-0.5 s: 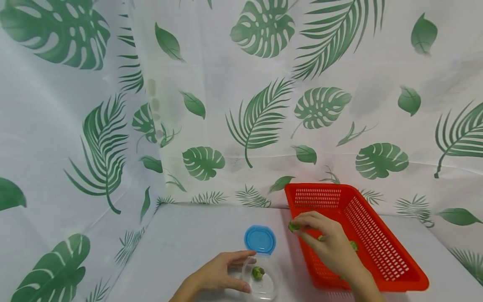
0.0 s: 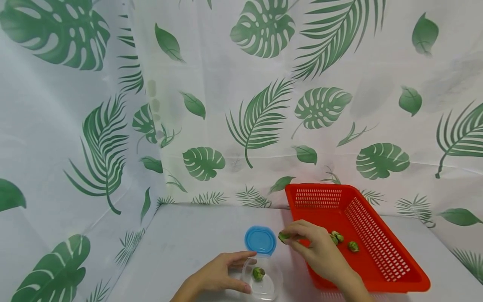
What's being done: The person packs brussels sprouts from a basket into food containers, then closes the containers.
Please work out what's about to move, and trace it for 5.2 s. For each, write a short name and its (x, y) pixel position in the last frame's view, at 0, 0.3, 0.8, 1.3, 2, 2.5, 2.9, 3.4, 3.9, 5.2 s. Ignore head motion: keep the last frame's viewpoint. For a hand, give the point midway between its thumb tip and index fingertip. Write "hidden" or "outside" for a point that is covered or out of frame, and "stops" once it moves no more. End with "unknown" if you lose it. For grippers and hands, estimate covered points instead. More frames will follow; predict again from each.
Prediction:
green brussels sprout: (284, 237) (279, 241) (270, 249) (264, 256) (259, 263) (255, 269) (254, 273) (253, 274) (252, 283) (252, 283)
right hand: (290, 237) (284, 241) (276, 250) (270, 257) (264, 264) (259, 270) (257, 273) (257, 275) (257, 274) (270, 256)

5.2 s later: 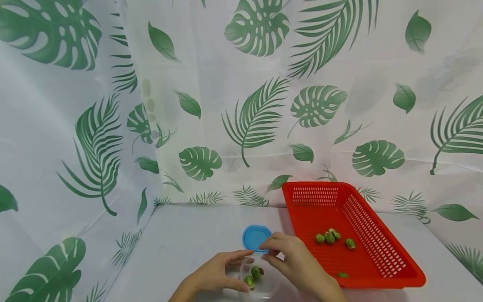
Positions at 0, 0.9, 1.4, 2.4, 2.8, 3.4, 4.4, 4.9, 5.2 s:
right hand: (267, 255) (286, 232) (296, 218) (310, 200) (314, 198) (313, 201) (315, 212) (318, 221) (318, 224)

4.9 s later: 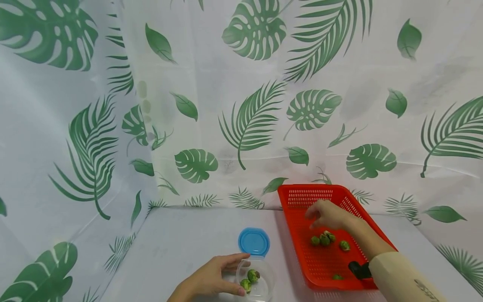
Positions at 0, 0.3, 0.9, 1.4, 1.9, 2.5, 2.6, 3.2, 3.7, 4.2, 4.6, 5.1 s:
green brussels sprout: (315, 241) (315, 241) (315, 241) (315, 241) (315, 241) (314, 241) (314, 241) (314, 241) (314, 239) (312, 232) (312, 229) (311, 222)
right hand: (313, 223) (314, 226) (317, 231) (318, 235) (319, 237) (319, 241) (319, 241) (319, 242) (319, 242) (316, 235) (315, 232) (315, 225)

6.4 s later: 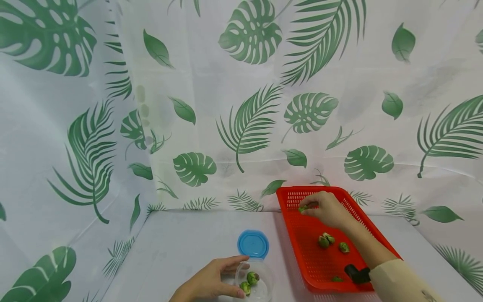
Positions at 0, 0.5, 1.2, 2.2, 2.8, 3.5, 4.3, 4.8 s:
green brussels sprout: (303, 209) (300, 207) (297, 211) (288, 224) (285, 231) (270, 245) (261, 261) (258, 274)
right hand: (307, 209) (305, 208) (301, 211) (296, 225) (293, 231) (279, 244) (268, 261) (264, 272)

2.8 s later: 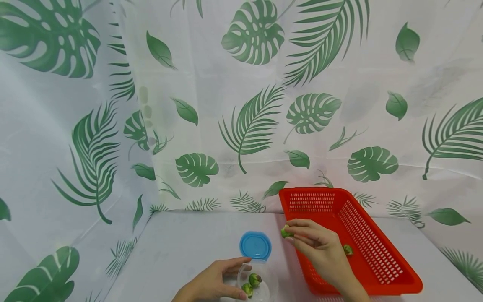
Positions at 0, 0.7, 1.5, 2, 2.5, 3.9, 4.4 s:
green brussels sprout: (287, 232) (273, 246) (263, 263) (260, 276) (258, 283) hidden hidden
right hand: (295, 232) (281, 245) (270, 263) (266, 273) (263, 283) (263, 289) (263, 288)

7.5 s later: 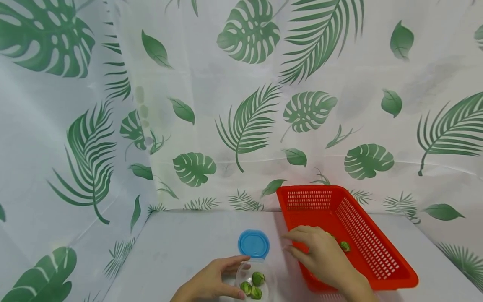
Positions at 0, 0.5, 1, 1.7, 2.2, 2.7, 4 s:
right hand: (290, 244) (295, 235) (298, 225) (309, 212) (313, 210) (317, 211) (326, 217)

